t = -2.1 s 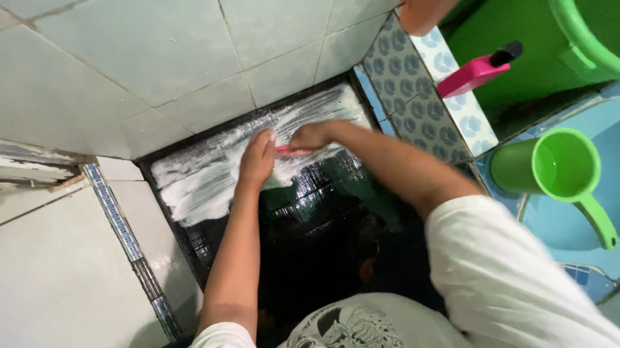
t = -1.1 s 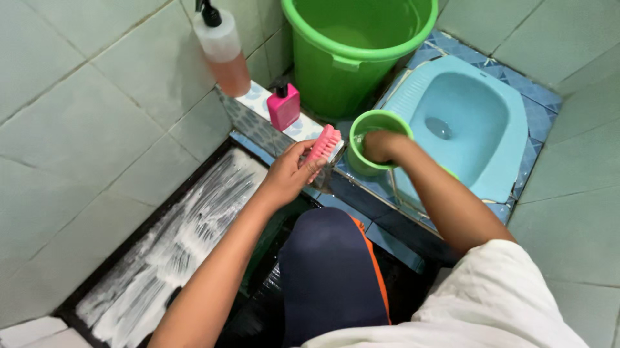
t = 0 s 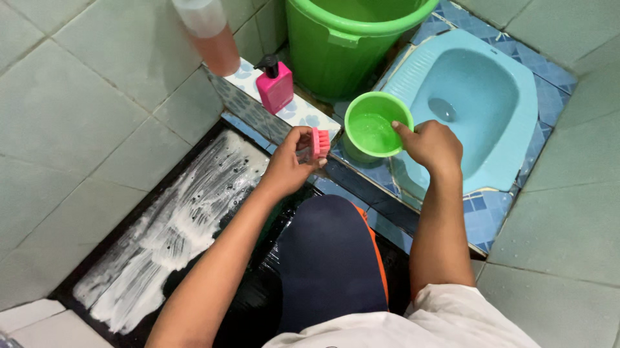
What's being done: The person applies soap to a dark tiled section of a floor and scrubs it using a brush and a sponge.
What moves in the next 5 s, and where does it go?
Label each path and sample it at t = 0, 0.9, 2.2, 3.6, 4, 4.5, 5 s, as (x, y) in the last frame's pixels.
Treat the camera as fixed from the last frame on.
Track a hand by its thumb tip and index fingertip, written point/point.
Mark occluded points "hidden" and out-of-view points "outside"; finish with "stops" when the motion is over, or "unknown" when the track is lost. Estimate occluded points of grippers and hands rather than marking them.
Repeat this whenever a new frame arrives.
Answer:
pink scrub brush: (320, 143) (203, 174) (156, 189) (210, 111) (172, 129) (128, 207) (158, 244)
green plastic water dipper: (376, 127) (138, 135) (83, 157) outside outside (61, 158) (91, 208)
left hand: (324, 162)/(315, 135) (194, 195)/(174, 173) (123, 203)/(124, 181) (175, 100)/(179, 87) (128, 130)/(140, 121) (110, 214)/(102, 205) (134, 238)/(125, 239)
right hand: (394, 127)/(413, 148) (171, 157)/(194, 132) (134, 140)/(117, 138) (324, 10)/(324, 19) (258, 1)/(269, 17) (103, 175)/(128, 166) (136, 216)/(139, 208)

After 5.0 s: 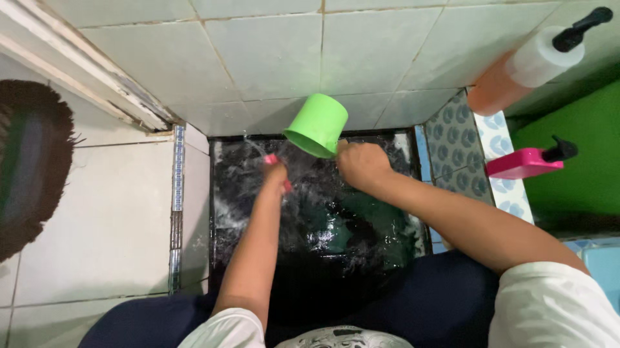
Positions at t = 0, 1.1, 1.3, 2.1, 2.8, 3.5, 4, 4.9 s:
pink scrub brush: (278, 172) (380, 192) (388, 219) (399, 247) stops
green plastic water dipper: (317, 126) outside outside outside (518, 73) (277, 145) (339, 117) outside
left hand: (285, 160)/(279, 155) (391, 199)/(388, 190) (431, 200)/(427, 190) outside (424, 69)/(424, 51) (242, 145)/(247, 148) (324, 143)/(335, 145) (565, 139)/(572, 110)
right hand: (345, 158)/(349, 153) outside outside outside (556, 153)/(546, 131) (299, 166)/(301, 157) (374, 148)/(370, 144) outside

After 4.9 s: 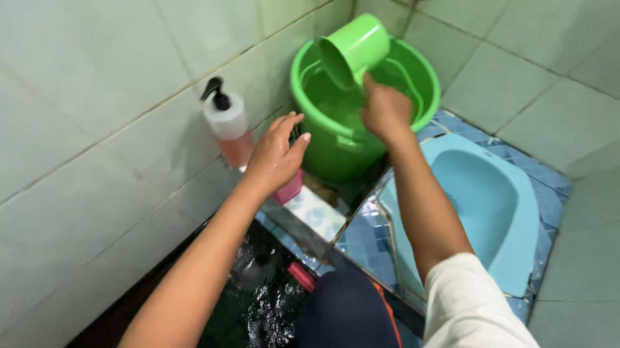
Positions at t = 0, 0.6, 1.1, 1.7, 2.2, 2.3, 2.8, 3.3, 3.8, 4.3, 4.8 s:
green plastic water dipper: (353, 51) (333, 118) (336, 64) (205, 154) (126, 252) (135, 250) (145, 202) (343, 68) (351, 100) (323, 106) (316, 60)
left hand: (304, 136)/(298, 116) (331, 140)/(327, 131) (308, 122)/(301, 99) (195, 214)/(207, 199) (135, 290)/(139, 284) (143, 290)/(146, 287) (169, 248)/(173, 236) (276, 163)/(275, 138) (329, 136)/(324, 122) (336, 140)/(329, 117) (240, 147)/(230, 122)
right hand: (369, 107)/(363, 76) (336, 139)/(343, 137) (355, 94)/(367, 103) (264, 184)/(272, 181) (178, 264)/(188, 254) (190, 263)/(191, 254) (220, 212)/(199, 203) (354, 125)/(362, 114) (350, 127)/(354, 129) (343, 109)/(352, 121) (352, 80)/(363, 99)

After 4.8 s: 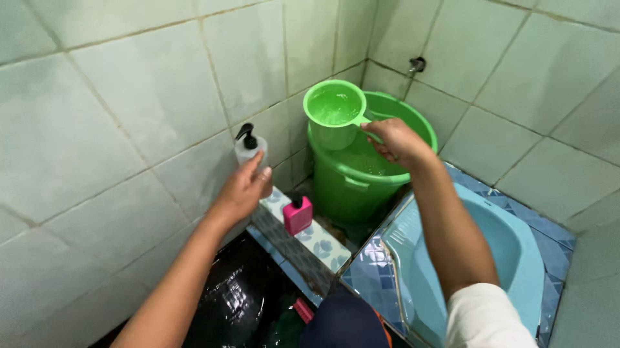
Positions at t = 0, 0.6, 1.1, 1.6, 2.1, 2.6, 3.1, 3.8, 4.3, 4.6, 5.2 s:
green plastic water dipper: (335, 109) (156, 212) (156, 260) (223, 223) (350, 106) (353, 161) (344, 133) (256, 159) (152, 266) (160, 258) (299, 121)
left hand: (268, 171)/(261, 151) (126, 240)/(142, 233) (142, 286)/(152, 280) (199, 254)/(212, 245) (311, 177)/(309, 163) (338, 172)/(335, 157) (338, 174)/(334, 155) (181, 209)/(171, 191) (123, 296)/(131, 288) (177, 279)/(182, 273) (235, 223)/(233, 201)
right hand: (363, 126)/(371, 141) (200, 223)/(222, 222) (185, 274)/(199, 266) (277, 237)/(269, 228) (369, 153)/(372, 134) (357, 174)/(359, 173) (367, 144)/(365, 154) (303, 177)/(308, 184) (183, 281)/(197, 270) (201, 272)/(202, 267) (323, 174)/(328, 154)

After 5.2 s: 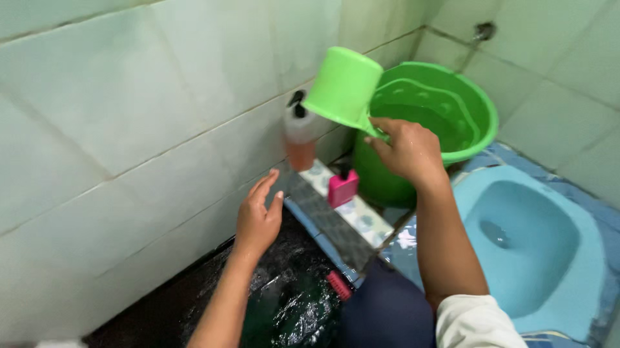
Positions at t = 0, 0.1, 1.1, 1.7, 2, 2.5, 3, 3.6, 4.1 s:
pink scrub brush: (339, 285) (339, 285) (339, 285) (339, 285) (339, 285) (339, 285) (339, 285) (339, 285) (320, 300)
green plastic water dipper: (343, 87) (384, 66) (381, 114) (387, 95) (289, 172) (252, 223) (373, 221) (426, 227) (418, 206)
left hand: (281, 192)/(277, 170) (312, 173)/(310, 150) (367, 131)/(366, 112) (277, 158)/(271, 133) (237, 187)/(242, 175) (246, 239)/(238, 231) (317, 235)/(322, 226) (311, 267)/(313, 251) (313, 297)/(316, 294)
right hand: (368, 142)/(372, 121) (389, 123)/(394, 106) (394, 121)/(399, 131) (422, 98)/(436, 114) (345, 171)/(347, 186) (311, 240)/(327, 255) (421, 262)/(434, 286) (450, 267)/(452, 270) (408, 250)/(406, 242)

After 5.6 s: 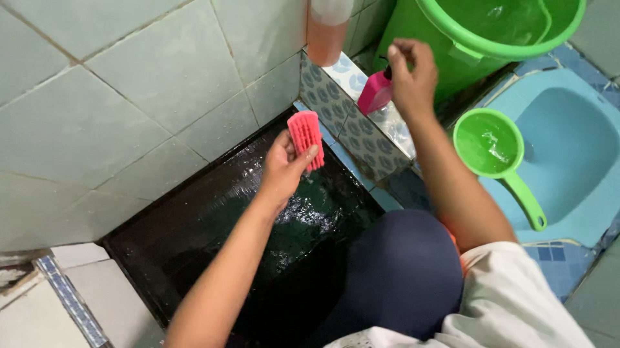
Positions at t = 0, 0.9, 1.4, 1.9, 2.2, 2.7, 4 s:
pink scrub brush: (307, 140) (368, 80) (373, 66) (372, 67) (373, 69) (377, 75) (384, 101)
left hand: (315, 147)/(311, 130) (373, 77)/(370, 76) (375, 63)/(376, 62) (373, 61)/(377, 62) (373, 63)/(376, 62) (378, 71)/(381, 68) (387, 97)/(390, 93)
right hand: (395, 48)/(396, 47) (414, 63)/(400, 74) (410, 66)/(395, 75) (406, 67)/(392, 73) (404, 68)/(390, 72) (404, 65)/(389, 69) (405, 62)/(392, 69)

